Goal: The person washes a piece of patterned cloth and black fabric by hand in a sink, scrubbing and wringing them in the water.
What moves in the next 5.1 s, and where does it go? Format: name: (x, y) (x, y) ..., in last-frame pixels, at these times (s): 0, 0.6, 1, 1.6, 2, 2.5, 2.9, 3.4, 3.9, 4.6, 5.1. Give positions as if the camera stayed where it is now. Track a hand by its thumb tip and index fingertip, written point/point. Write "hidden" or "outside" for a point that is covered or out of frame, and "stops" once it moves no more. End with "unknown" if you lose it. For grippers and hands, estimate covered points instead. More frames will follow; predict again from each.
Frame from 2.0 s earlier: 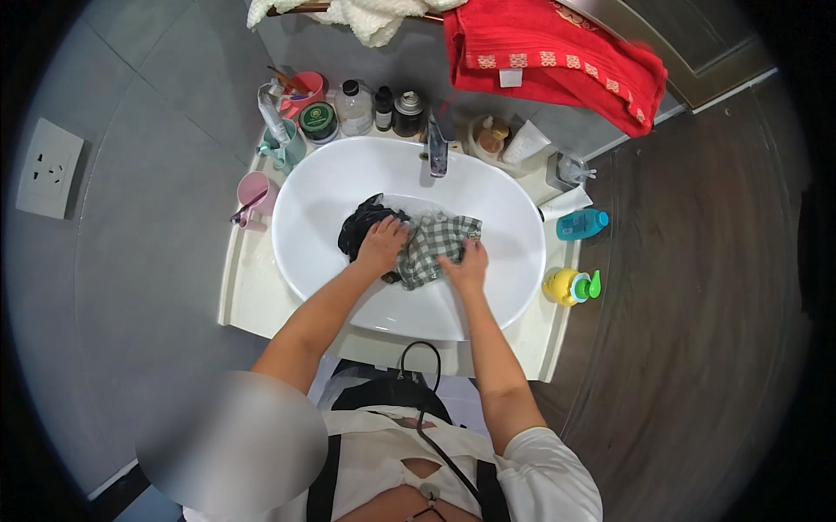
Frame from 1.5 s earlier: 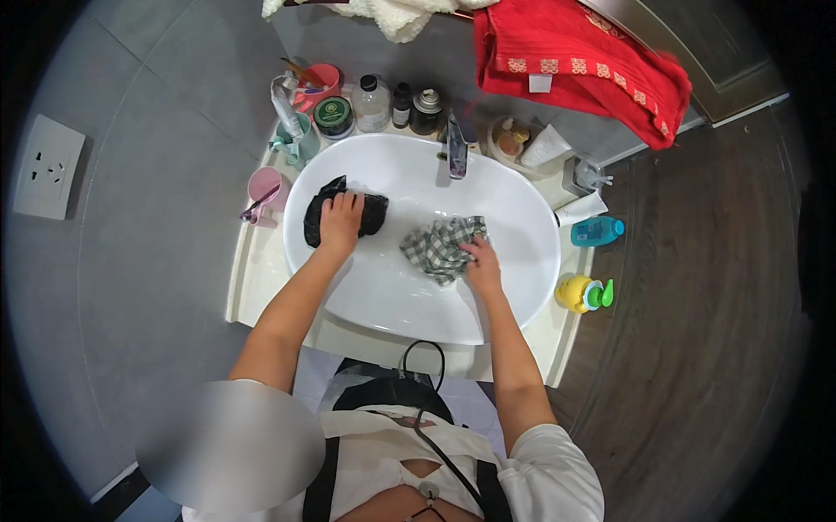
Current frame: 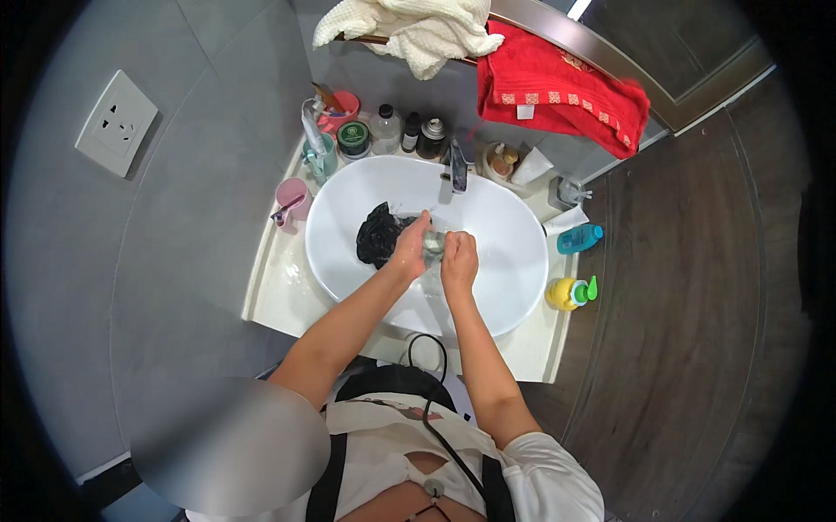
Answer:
green and white checked cloth: (434, 243) (437, 257) (442, 257) (449, 276) (436, 253) (452, 251) (427, 260) (411, 264) (428, 256) (428, 253) (422, 258)
left hand: (419, 210)/(422, 225) (416, 226)/(425, 236) (429, 257)/(428, 242) (428, 264)/(424, 266) (407, 242)/(403, 240) (405, 266)/(408, 265) (399, 260)/(399, 262) (407, 232)/(416, 242) (422, 229)/(434, 240) (384, 233)/(395, 240) (383, 248)/(395, 254)
right hand: (440, 238)/(446, 239) (464, 238)/(454, 252) (461, 253)/(456, 249) (475, 252)/(471, 251) (463, 267)/(469, 241) (457, 268)/(461, 247) (435, 289)/(431, 271) (402, 283)/(410, 262) (432, 244)/(435, 248) (453, 264)/(452, 251) (440, 284)/(441, 267)

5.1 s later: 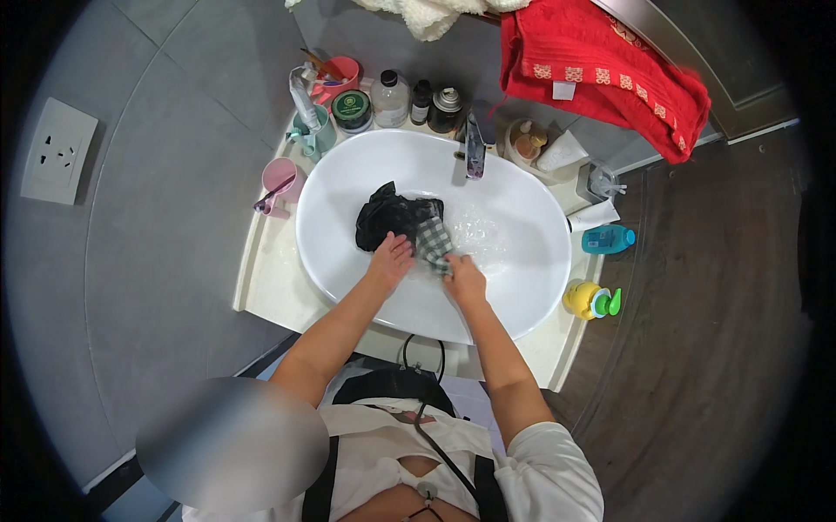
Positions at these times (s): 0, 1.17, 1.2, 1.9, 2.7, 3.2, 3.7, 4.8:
green and white checked cloth: (434, 244) (440, 242) (438, 245) (460, 245) (451, 248) (467, 242) (471, 224) (463, 222)
left hand: (391, 232)/(405, 237) (434, 205)/(445, 220) (432, 205)/(443, 221) (441, 233)/(436, 235) (447, 236)/(446, 234) (418, 225)/(423, 229) (392, 214)/(401, 208) (405, 199)/(416, 183)
right hand: (452, 274)/(455, 256) (449, 234)/(452, 237) (442, 239)/(445, 242) (491, 225)/(486, 220) (454, 261)/(468, 228) (529, 244)/(529, 236) (545, 222)/(541, 214) (531, 231)/(525, 208)

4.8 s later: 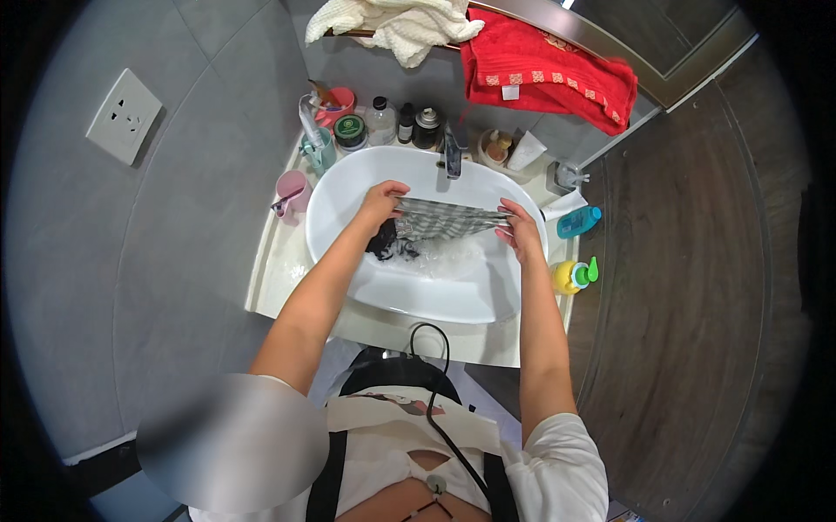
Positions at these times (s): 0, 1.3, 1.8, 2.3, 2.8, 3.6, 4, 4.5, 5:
green and white checked cloth: (448, 218) (430, 239) (454, 226) (442, 249) (432, 274) (438, 245) (447, 243) (441, 247) (425, 260)
left hand: (397, 202)/(406, 188) (403, 210)/(416, 218) (382, 210)/(390, 203) (403, 262)/(419, 255) (422, 251)/(425, 247) (417, 257)/(420, 258) (432, 253)/(432, 246) (417, 241)/(415, 239) (407, 244)/(409, 240)
right hand: (508, 221)/(501, 202) (459, 260)/(459, 258) (526, 227)/(524, 224) (476, 275)/(465, 268) (468, 265)/(462, 266) (443, 258)/(455, 240) (426, 279)/(451, 243) (457, 262)/(463, 235) (446, 280)/(438, 260)

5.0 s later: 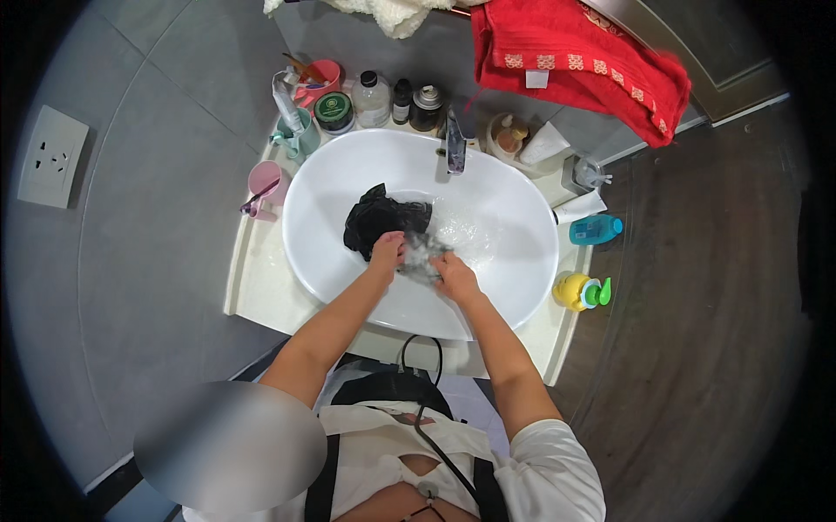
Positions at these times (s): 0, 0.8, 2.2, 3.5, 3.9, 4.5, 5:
green and white checked cloth: (421, 256) (423, 239) (459, 222) (434, 225) (437, 237) (433, 236) (440, 218)
black fabric: (379, 221) (379, 221) (371, 238) (368, 251) (378, 248) stops
left hand: (401, 238)/(403, 233) (412, 209)/(422, 222) (388, 255)/(394, 253) (401, 264)/(396, 261) (415, 232)/(411, 219) (420, 213)/(421, 214) (392, 205)/(393, 208)
right hand: (442, 279)/(435, 256) (422, 242)/(428, 234) (441, 249)/(460, 230) (452, 222)/(452, 226) (469, 219)/(441, 224) (453, 228)/(454, 226) (471, 231)/(493, 214)

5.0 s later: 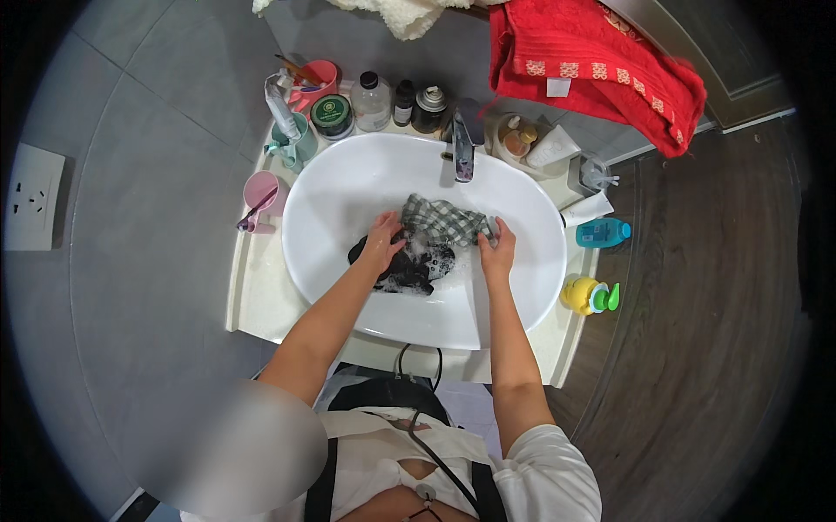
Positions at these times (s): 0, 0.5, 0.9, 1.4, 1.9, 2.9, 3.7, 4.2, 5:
green and white checked cloth: (444, 222) (451, 227) (440, 236) (426, 253) (438, 262) (442, 227) (439, 242) (440, 257) (447, 252)
left hand: (395, 211)/(396, 212) (415, 246)/(418, 247) (406, 224)/(415, 229) (422, 214)/(430, 229) (434, 245)/(440, 257) (412, 282)/(414, 277) (414, 233)/(420, 232) (428, 220)/(438, 233) (422, 227)/(419, 234)
right hand: (476, 235)/(498, 217) (464, 240)/(474, 227) (450, 246)/(455, 231) (421, 249)/(430, 248) (453, 231)/(456, 240) (457, 247)/(464, 231) (442, 253)/(448, 233) (449, 247)/(451, 244) (484, 236)/(476, 243)

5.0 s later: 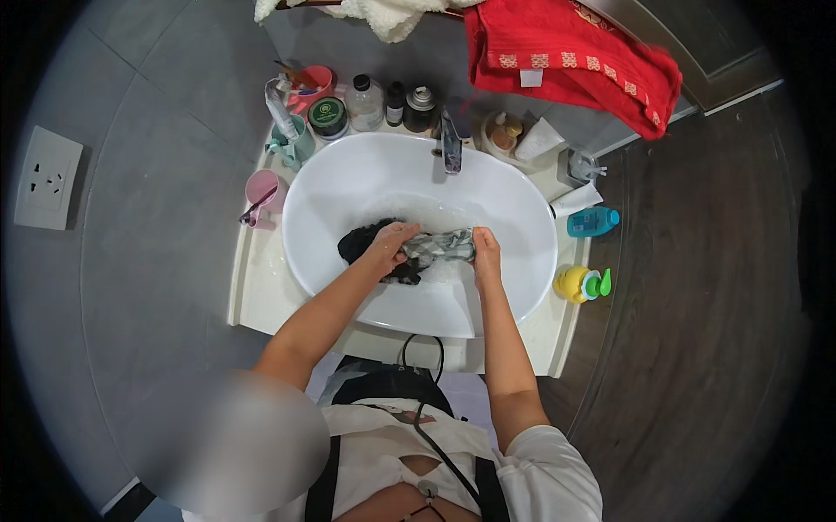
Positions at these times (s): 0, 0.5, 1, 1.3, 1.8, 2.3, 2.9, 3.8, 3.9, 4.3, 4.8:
green and white checked cloth: (440, 245) (432, 235) (440, 226) (438, 230) (453, 248) (443, 240) (435, 214) (432, 231) (428, 230) (401, 241) (419, 234)
left hand: (415, 221)/(412, 228) (380, 205)/(379, 205) (421, 248)/(423, 233) (423, 267)/(430, 247) (445, 251)/(439, 235) (429, 235)/(431, 214) (441, 241)/(440, 225) (394, 232)/(401, 231) (394, 230)/(402, 230) (402, 220)/(415, 225) (414, 213)/(423, 221)
right hand: (476, 229)/(468, 236) (480, 233)/(472, 233) (463, 256)/(464, 245) (448, 269)/(451, 249) (465, 247)/(462, 236) (456, 236)/(453, 229) (469, 223)/(460, 215) (448, 253)/(452, 231) (448, 255)/(449, 235) (404, 257)/(402, 236) (414, 232)/(420, 230)

